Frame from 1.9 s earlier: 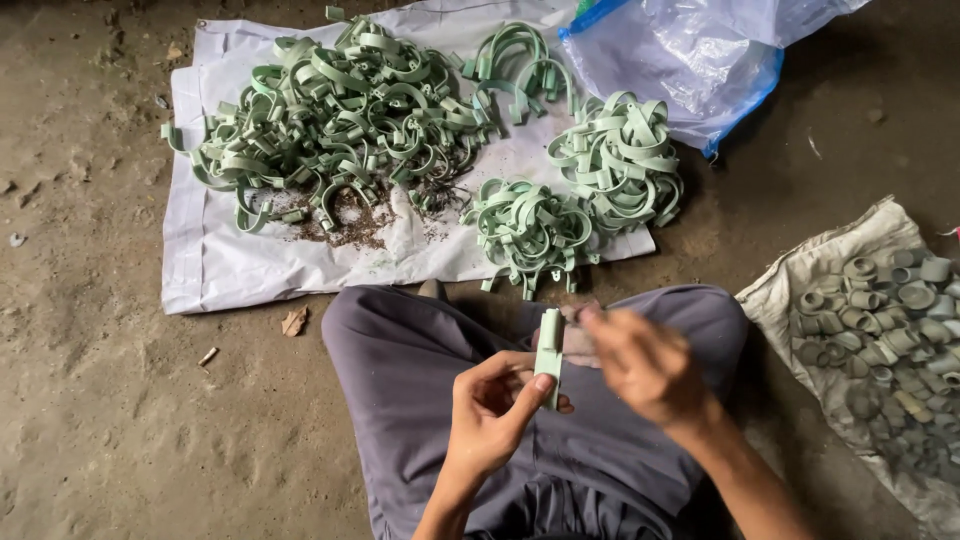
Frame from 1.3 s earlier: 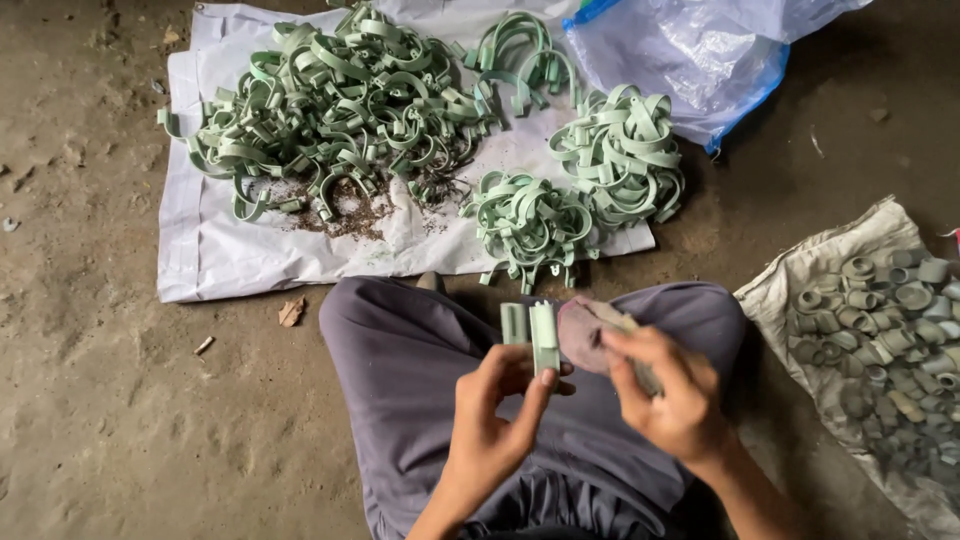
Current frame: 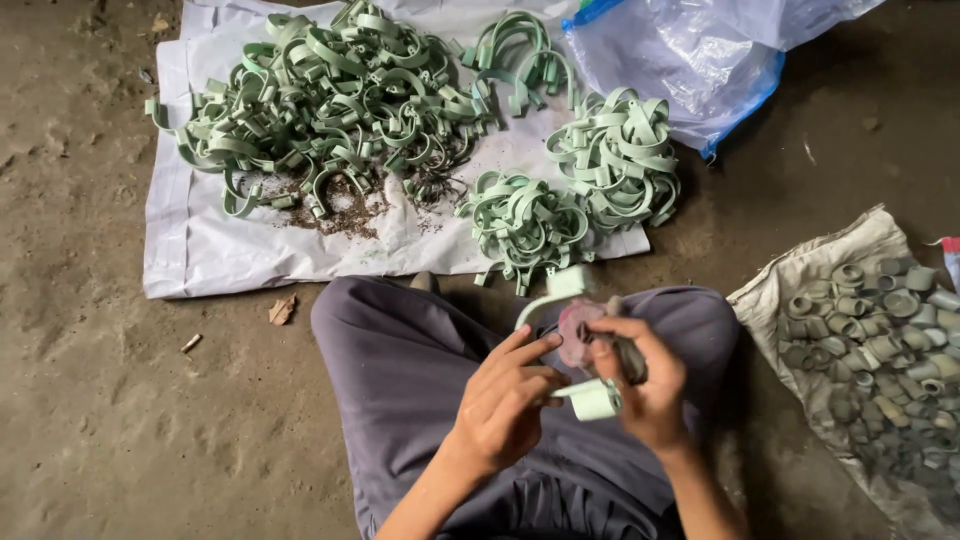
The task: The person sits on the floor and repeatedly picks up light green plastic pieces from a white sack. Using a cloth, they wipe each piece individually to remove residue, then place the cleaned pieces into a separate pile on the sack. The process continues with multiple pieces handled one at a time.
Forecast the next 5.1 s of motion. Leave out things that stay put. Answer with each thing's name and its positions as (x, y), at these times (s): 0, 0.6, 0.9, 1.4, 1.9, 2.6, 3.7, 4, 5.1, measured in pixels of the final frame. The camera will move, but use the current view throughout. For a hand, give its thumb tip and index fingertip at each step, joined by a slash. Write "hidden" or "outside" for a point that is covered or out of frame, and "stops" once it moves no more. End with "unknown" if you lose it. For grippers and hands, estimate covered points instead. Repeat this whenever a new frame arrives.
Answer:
large light green plastic pipe clamp: (537, 342) (555, 369) (559, 343) (539, 317) (555, 331) (560, 322) (547, 342) (541, 338) (537, 367)
maroon and olive wiping cloth: (591, 336) (597, 353) (604, 341) (580, 333) (587, 331) (588, 358) (575, 362) (581, 345) (586, 311)
left hand: (540, 385)/(549, 392) (544, 399)/(544, 380) (554, 399)/(558, 398) (542, 372)/(540, 385) (548, 383)/(544, 406) (548, 390)/(540, 405) (525, 398)/(541, 405) (516, 397)/(536, 409) (555, 352)/(553, 370)
right hand: (598, 344)/(593, 328) (582, 339)/(595, 341) (588, 317)/(599, 321) (554, 347)/(554, 335) (583, 312)/(581, 313) (574, 331)/(582, 330) (558, 321)/(573, 324) (574, 313)/(596, 301) (572, 360)/(569, 348)

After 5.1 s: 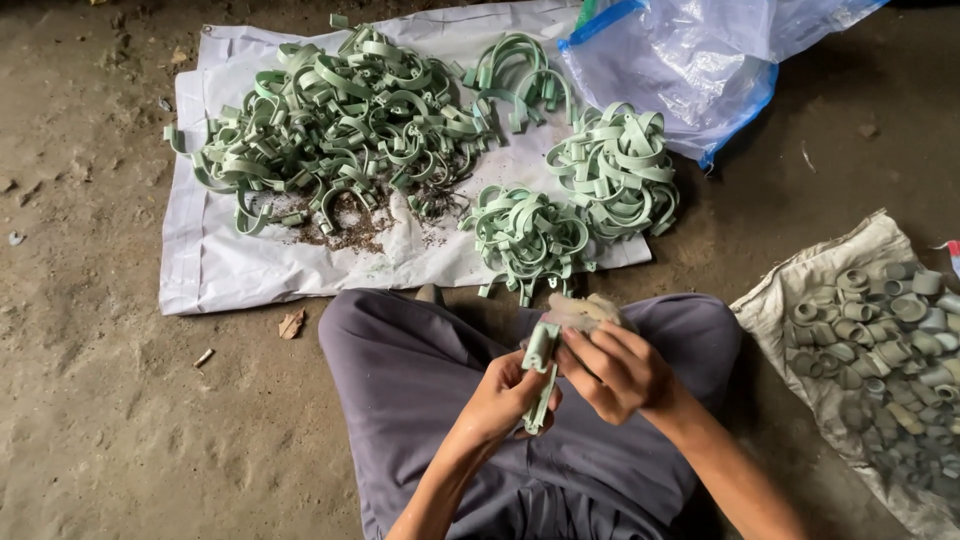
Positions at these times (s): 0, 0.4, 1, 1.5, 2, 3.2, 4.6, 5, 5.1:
large light green plastic pipe clamp: (538, 375) (545, 356) (587, 371) (563, 362) (551, 363) (557, 312) (650, 179) (678, 89) (670, 101)
maroon and olive wiping cloth: (582, 318) (612, 353) (583, 370) (607, 380) (622, 360) (584, 363) (524, 333) (407, 369) (417, 364)
left hand: (555, 359)/(554, 377) (518, 335)/(522, 341) (536, 338)/(546, 315) (527, 321)/(537, 309) (505, 333)/(519, 312) (543, 370)/(559, 350) (491, 373)/(495, 345) (327, 374)/(323, 364) (342, 366)/(337, 354)
right hand: (570, 365)/(566, 354) (622, 340)/(625, 320) (588, 358)/(582, 348) (590, 392)/(595, 383) (603, 359)/(600, 341) (566, 358)/(578, 354) (647, 189)/(643, 207) (683, 133)/(687, 130) (677, 138)/(678, 139)

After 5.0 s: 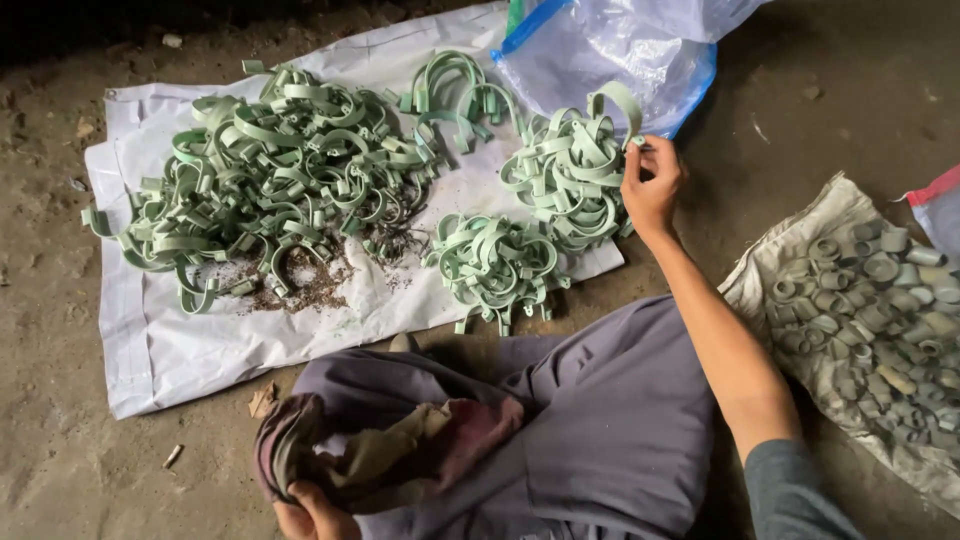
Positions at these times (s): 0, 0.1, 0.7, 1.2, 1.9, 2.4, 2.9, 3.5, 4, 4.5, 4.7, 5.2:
large light green plastic pipe clamp: (619, 102) (613, 114) (613, 109) (607, 123) (595, 145) hidden hidden hidden hidden hidden hidden hidden
maroon and olive wiping cloth: (387, 447) (397, 440) (407, 436) (412, 431) (413, 429) (407, 409) (474, 291) (370, 255) (371, 263) (366, 254) (361, 251) (416, 285)
light green plastic pipe clamp: hidden hidden hidden hidden hidden hidden hidden hidden (329, 193) (319, 182) (299, 152) (453, 259)
left hand: (298, 479)/(293, 463) (313, 467)/(307, 448) (342, 448)/(325, 424) (343, 443)/(320, 420) (347, 439)/(325, 417) (422, 431)/(417, 402) (432, 296)/(429, 271) (389, 275)/(358, 238) (390, 258)/(393, 270) (393, 256)/(394, 270) (391, 255)/(389, 269) (454, 305)/(460, 271)
right hand: (633, 147)/(636, 143) (628, 151)/(629, 152) (625, 142)/(633, 154) (648, 133)/(636, 125) (635, 154)/(613, 102) (538, 298)/(521, 272) (526, 296)/(528, 252) (356, 267)/(338, 239) (345, 203)/(337, 196) (325, 192)/(329, 186) (291, 136)/(296, 135) (467, 274)/(460, 265)

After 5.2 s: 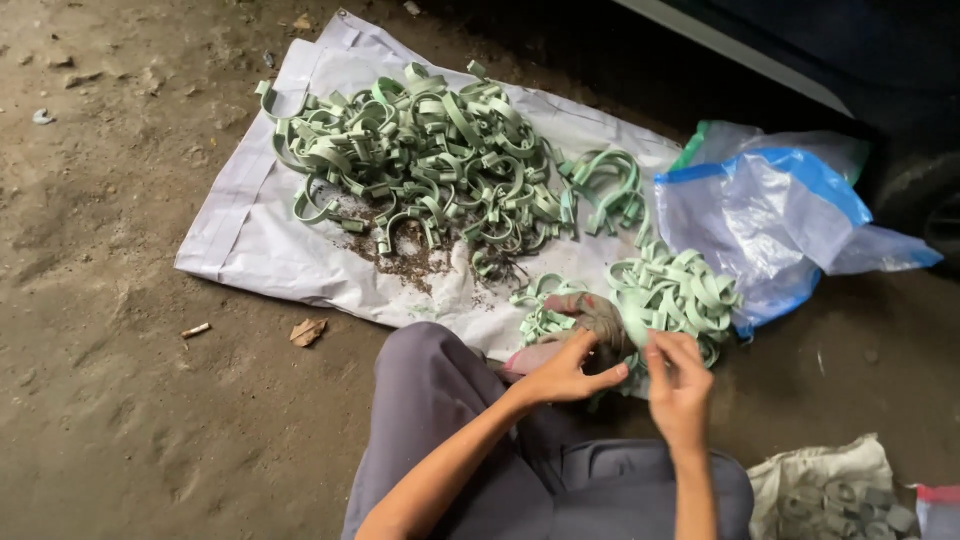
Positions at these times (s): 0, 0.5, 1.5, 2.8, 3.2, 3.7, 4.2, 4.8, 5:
maroon and olive wiping cloth: (585, 327) (583, 379) (652, 453) (599, 449) (600, 451) (608, 443) (613, 438) (593, 431) (614, 425)
light green plastic pipe clamp: (636, 327) (609, 382) (577, 365) (596, 397) (605, 386) (596, 385) (583, 387) (589, 394) (584, 386)
left hand: (624, 365)/(624, 338) (619, 399)/(609, 405) (585, 387)/(566, 376) (594, 400)/(598, 405) (585, 394)/(591, 403) (623, 420)/(600, 405) (584, 393)/(575, 407) (594, 399)/(595, 418) (596, 391)/(587, 402)
right hand: (647, 347)/(643, 335) (628, 398)/(630, 377) (722, 455)/(706, 405) (632, 388)/(637, 392) (642, 390)/(646, 394) (617, 420)/(630, 411) (655, 431)/(645, 438) (605, 422)/(612, 416) (652, 419)/(657, 418)

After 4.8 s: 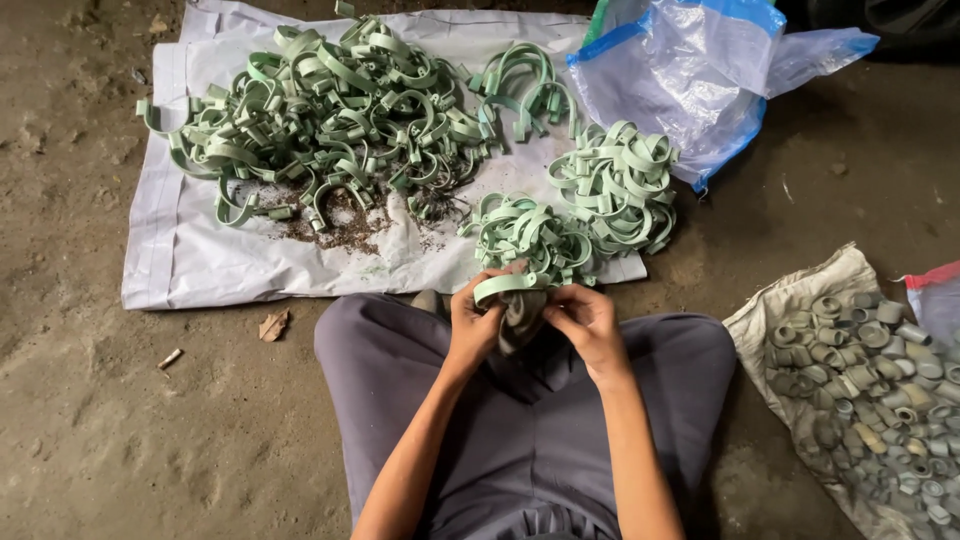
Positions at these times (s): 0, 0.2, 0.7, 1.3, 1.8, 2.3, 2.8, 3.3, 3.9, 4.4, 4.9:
maroon and olive wiping cloth: (523, 320) (542, 307) (559, 331) (562, 317) (552, 329) (577, 325) (595, 366) (591, 313) (573, 337) (582, 352) (598, 351)
light green plastic pipe clamp: (502, 285) (503, 282) (490, 258) (521, 284) (468, 268) (518, 301) (558, 277) (576, 270) (556, 277) (567, 288) (579, 319)
left hand: (508, 288)/(509, 305) (514, 282)/(507, 294) (481, 268)/(508, 280) (553, 320)/(533, 294) (482, 278)/(485, 278) (510, 328)/(511, 297) (577, 303)/(527, 308) (613, 298)/(586, 295) (558, 302)/(550, 298) (554, 315)/(562, 315) (567, 342)/(571, 342)
right hand: (542, 310)/(547, 302) (579, 291)/(584, 288) (622, 301)/(624, 300) (582, 305)/(592, 286) (614, 313)/(605, 267) (642, 291)/(628, 303) (642, 304)/(639, 323) (587, 300)/(594, 298) (571, 304)/(576, 292) (562, 312)/(558, 307) (595, 308)/(588, 302)

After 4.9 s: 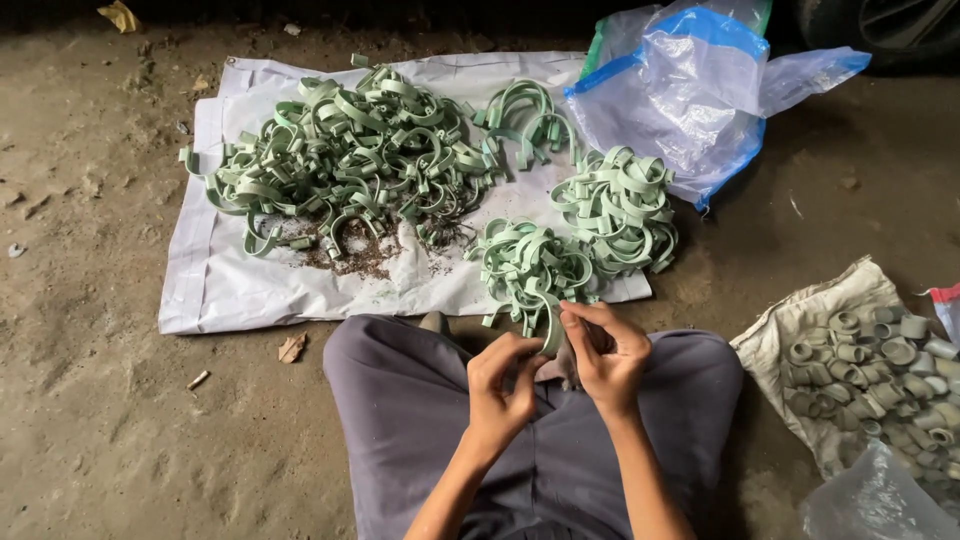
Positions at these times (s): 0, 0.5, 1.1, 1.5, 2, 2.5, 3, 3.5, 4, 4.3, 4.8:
maroon and olive wiping cloth: (570, 357) (548, 359) (571, 374) (578, 391) (580, 392) (607, 366) (603, 359) (599, 371) (600, 367) (559, 404) (576, 360)
light green plastic pipe clamp: (550, 327) (531, 324) (558, 346) (577, 352) (561, 351) (564, 350) (567, 356) (539, 350) (542, 360) (556, 346) (556, 347)
left hand: (539, 348)/(543, 348) (531, 335)/(534, 333) (526, 362)/(544, 362) (528, 373)/(551, 377) (562, 386)/(564, 366) (557, 372)/(570, 376) (553, 385)/(560, 401) (549, 370)/(558, 357) (541, 381)/(550, 370) (536, 369)/(552, 362) (524, 373)/(545, 386)
right hand: (566, 316)/(560, 310) (541, 333)/(546, 329) (577, 336)/(574, 331) (595, 359)/(594, 349) (581, 359)/(586, 362) (591, 342)/(597, 339) (597, 329)/(600, 325) (593, 344)/(593, 339) (610, 316)/(610, 317) (559, 350)/(555, 345) (561, 330)/(563, 325)

